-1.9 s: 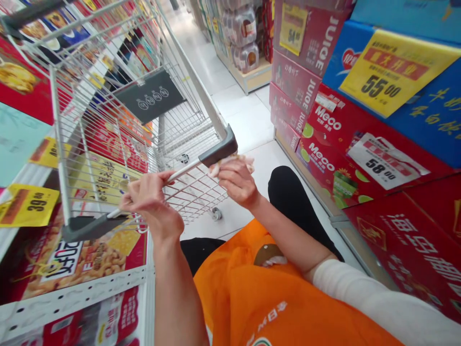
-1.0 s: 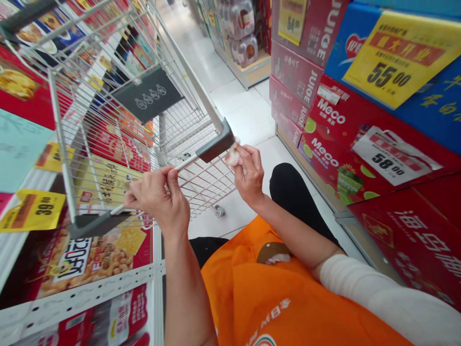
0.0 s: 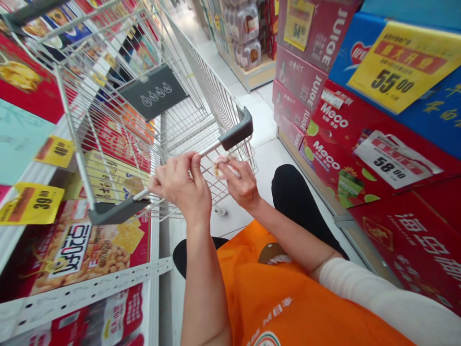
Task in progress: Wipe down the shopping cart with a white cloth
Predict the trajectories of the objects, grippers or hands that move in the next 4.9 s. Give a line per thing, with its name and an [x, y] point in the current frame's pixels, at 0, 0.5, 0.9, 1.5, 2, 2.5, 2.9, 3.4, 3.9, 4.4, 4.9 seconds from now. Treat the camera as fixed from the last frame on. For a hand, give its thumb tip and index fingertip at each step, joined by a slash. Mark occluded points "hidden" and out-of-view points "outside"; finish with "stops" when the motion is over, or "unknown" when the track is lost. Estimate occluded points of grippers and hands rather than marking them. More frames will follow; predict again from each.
metal wire shopping cart: [155, 113] [164, 113] [172, 116] [174, 113] [167, 120] [162, 125] [158, 129] [154, 136] [132, 146] [137, 147] [134, 150]
crumpled white cloth: [221, 167] [216, 167] [248, 139] [223, 163] [203, 185] [195, 193] [209, 183] [211, 192] [214, 191] [219, 193] [213, 185]
left hand: [199, 154]/[200, 156] [173, 168]/[180, 163] [164, 177]/[173, 170] [144, 197]/[170, 181] [140, 218]/[171, 177] unknown
right hand: [231, 170]/[218, 163] [224, 174]/[211, 162] [253, 148]/[245, 135] [230, 172]/[217, 161] [216, 187]/[200, 181] [211, 195]/[194, 188] [219, 189]/[205, 180] [204, 207]/[187, 201] [197, 202]/[178, 199] [211, 205]/[195, 208] [210, 206]/[196, 209]

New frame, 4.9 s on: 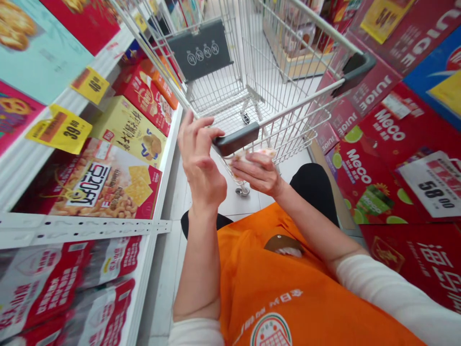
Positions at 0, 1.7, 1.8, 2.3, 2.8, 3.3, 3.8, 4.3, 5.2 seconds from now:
metal wire shopping cart: [230, 77] hidden [248, 84] [253, 73] [253, 69] [260, 69] [245, 57] [238, 45] [228, 51]
crumpled white cloth: [252, 157] [259, 161] [257, 155] [264, 141] [276, 145] [283, 146] [296, 127] [295, 103] [292, 118]
right hand: [242, 177]/[229, 176] [256, 168]/[241, 170] [260, 165]/[243, 166] [267, 156]/[252, 155] [277, 151]/[266, 153] [286, 146]/[276, 152] [295, 132]/[284, 133] [298, 109]/[286, 111] [298, 114]/[287, 116]

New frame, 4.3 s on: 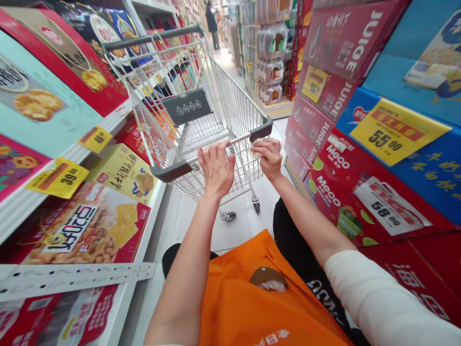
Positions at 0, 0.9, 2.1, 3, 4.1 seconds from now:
crumpled white cloth: [257, 148] [260, 157] [252, 163] [265, 163] [256, 159]
left hand: [233, 156]/[230, 142] [228, 153]/[226, 140] [210, 189]/[200, 179] [209, 190]/[205, 180] [213, 191]/[208, 181]
right hand: [260, 152]/[252, 154] [265, 154]/[255, 156] [255, 162]/[253, 154] [269, 159]/[272, 152] [260, 166]/[253, 154]

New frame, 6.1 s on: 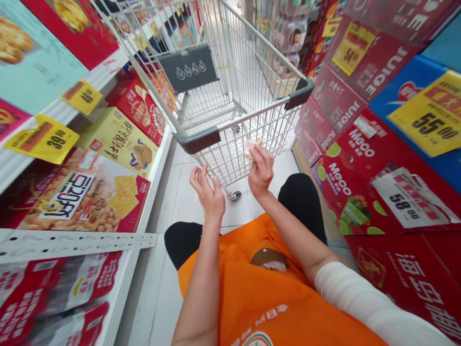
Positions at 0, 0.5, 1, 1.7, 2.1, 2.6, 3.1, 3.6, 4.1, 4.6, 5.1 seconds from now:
crumpled white cloth: [253, 147] [245, 152] [234, 157] [209, 164] [225, 173] [219, 164] [226, 172] [222, 169] [225, 171] [231, 178] [230, 168]
left hand: [214, 178]/[205, 165] [212, 180]/[201, 168] [186, 192]/[200, 173] [189, 198]/[207, 173] [188, 198]/[209, 177] [132, 178]/[167, 147] [186, 151]/[186, 139] [188, 156]/[180, 144] [188, 156]/[182, 153] [187, 159]/[186, 153] [203, 171]/[201, 162]
right hand: [255, 162]/[246, 150] [247, 166]/[238, 156] [236, 169]/[226, 161] [185, 185]/[181, 177] [199, 187]/[199, 184] [195, 177]/[189, 175] [207, 185]/[199, 181] [211, 187]/[199, 182] [215, 185]/[207, 182] [217, 186]/[213, 186] [223, 186]/[216, 186]

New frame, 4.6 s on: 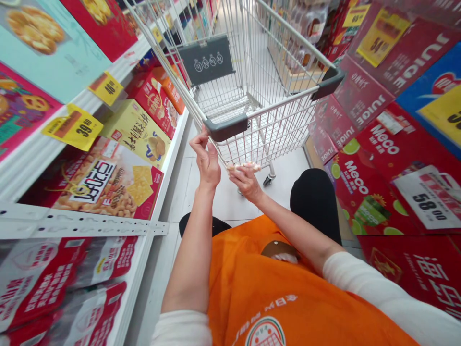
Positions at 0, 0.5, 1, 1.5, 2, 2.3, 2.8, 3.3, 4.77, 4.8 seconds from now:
crumpled white cloth: [245, 168] [246, 158] [250, 153] [265, 156] [264, 158] [269, 159] [267, 153] [278, 143] [295, 139] [299, 137]
left hand: [209, 144]/[207, 139] [223, 157]/[220, 149] [233, 158]/[232, 158] [230, 158]/[231, 159] [225, 160]/[225, 164] [219, 162]/[220, 166] stops
right hand: [232, 176]/[227, 176] [237, 175]/[230, 175] [242, 167]/[235, 167] [254, 162]/[247, 165] [258, 163]/[251, 167] [262, 161]/[256, 167] [268, 157]/[262, 164] [277, 147]/[272, 151] [299, 145]/[290, 145] [302, 144]/[292, 142]

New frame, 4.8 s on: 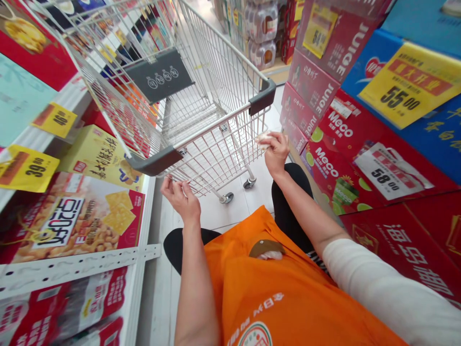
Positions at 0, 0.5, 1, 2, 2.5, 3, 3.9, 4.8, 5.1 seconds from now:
crumpled white cloth: [263, 140] [269, 130] [262, 137] [264, 158] [257, 157] [238, 167] [244, 165] [227, 180] [238, 173]
left hand: [185, 184]/[188, 187] [184, 184]/[187, 187] [183, 185]/[186, 187] [183, 186]/[186, 189] [184, 187]/[189, 189] [193, 180]/[198, 183] [202, 180]/[205, 179] [206, 179]/[210, 175] [204, 181]/[207, 176]
right hand: [268, 146]/[258, 146] [271, 142]/[264, 134] [265, 138]/[261, 127] [269, 154]/[262, 145] [261, 160]/[259, 148] [240, 171]/[235, 160] [245, 166]/[240, 164] [231, 182]/[222, 183] [240, 174]/[233, 174]

